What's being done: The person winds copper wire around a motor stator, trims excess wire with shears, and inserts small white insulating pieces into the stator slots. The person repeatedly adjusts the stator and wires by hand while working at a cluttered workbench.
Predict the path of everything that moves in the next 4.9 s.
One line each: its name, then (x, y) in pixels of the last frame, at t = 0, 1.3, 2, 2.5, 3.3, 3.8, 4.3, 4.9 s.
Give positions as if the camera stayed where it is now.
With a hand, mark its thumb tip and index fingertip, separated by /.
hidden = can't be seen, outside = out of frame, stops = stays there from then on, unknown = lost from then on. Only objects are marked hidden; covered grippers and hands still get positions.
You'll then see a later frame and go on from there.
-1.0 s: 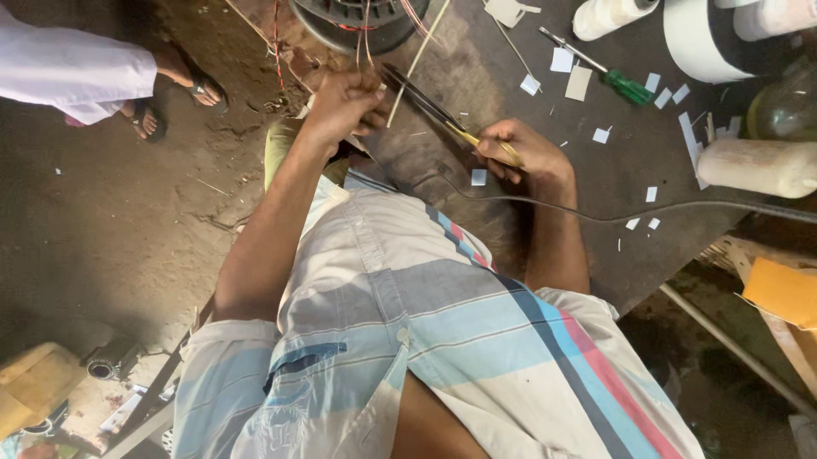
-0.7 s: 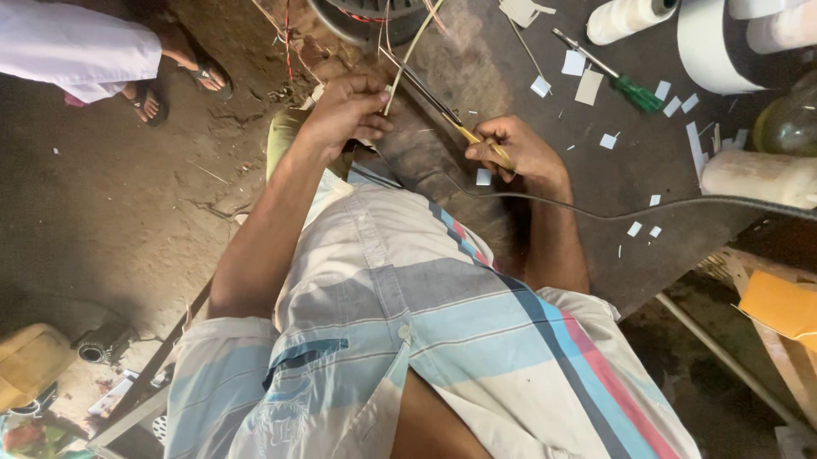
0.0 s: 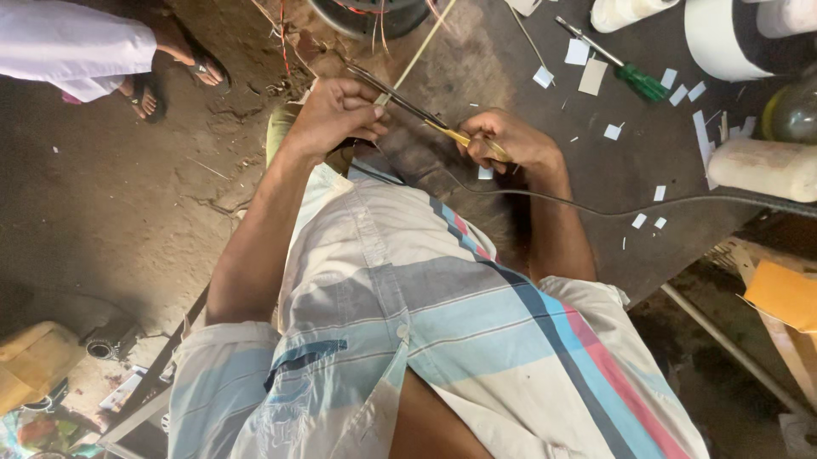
brass-handled shears: (437, 124) (470, 112) (457, 118) (424, 106) (423, 118) (482, 107) (488, 114) (507, 85)
long cream insulating sleeve: (419, 51) (428, 18) (421, 29) (401, 46) (433, 56) (495, 9) (481, 43) outside
bunch of short cream sleeve pieces: (380, 101) (382, 63) (370, 68) (376, 89) (386, 107) (440, 88) (432, 92) (466, 182)
left hand: (380, 109)/(382, 103) (377, 71)/(384, 61) (373, 77)/(377, 72) (374, 96)/(379, 95) (381, 117)/(389, 111) (430, 99)/(441, 85) (423, 105)/(432, 95) (428, 184)/(457, 174)
right hand: (470, 149)/(468, 155) (497, 132)/(501, 151) (503, 145)/(501, 159) (460, 154)/(479, 153) (464, 160)/(475, 157) (486, 165)/(489, 167) (514, 177)/(484, 165) (503, 134)/(508, 149)

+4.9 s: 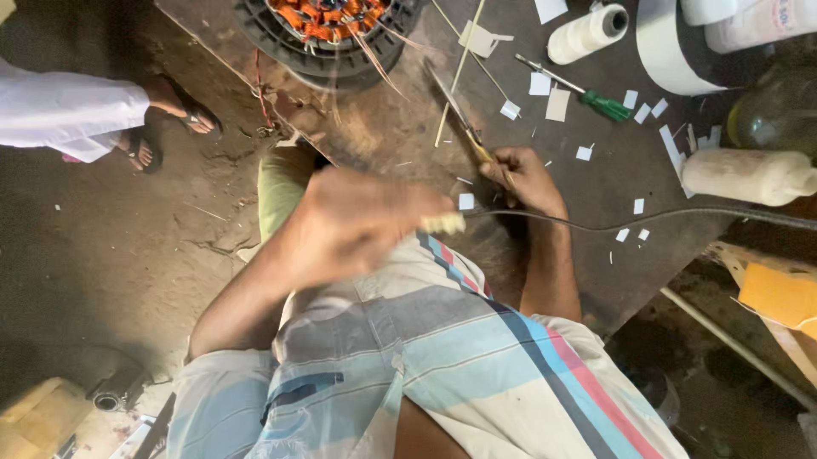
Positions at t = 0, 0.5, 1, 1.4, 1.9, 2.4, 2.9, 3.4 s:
brass-handled shears: (470, 134) (484, 77) (460, 80) stops
bunch of short cream sleeve pieces: (442, 223) (405, 191) (378, 167) hidden hidden hidden hidden hidden
short cream sleeve piece: hidden hidden hidden (419, 126) (457, 52) (465, 114) (453, 104) (487, 114)
copper-wound motor stator: (327, 10) (327, 10) (327, 10) (327, 10) (330, 38) (308, 179) (340, 162) (344, 152)
black ribbed plastic spool: (328, 33) (328, 33) (328, 33) (328, 33) (345, 34) (363, 104) (366, 95) (366, 95)
left hand: (408, 227)/(433, 216) outside (374, 174)/(373, 143) (349, 148)/(335, 118) (258, 35)/outside (364, 129)/(377, 75) (436, 112)/(431, 100) (431, 98)/(429, 86)
right hand: (482, 165)/(489, 177) (490, 124)/(518, 93) (414, 156)/(412, 141) (430, 119)/(428, 116) (478, 46)/(471, 49) (460, 146)/(456, 127) (453, 94)/(457, 90) (490, 129)/(471, 113)

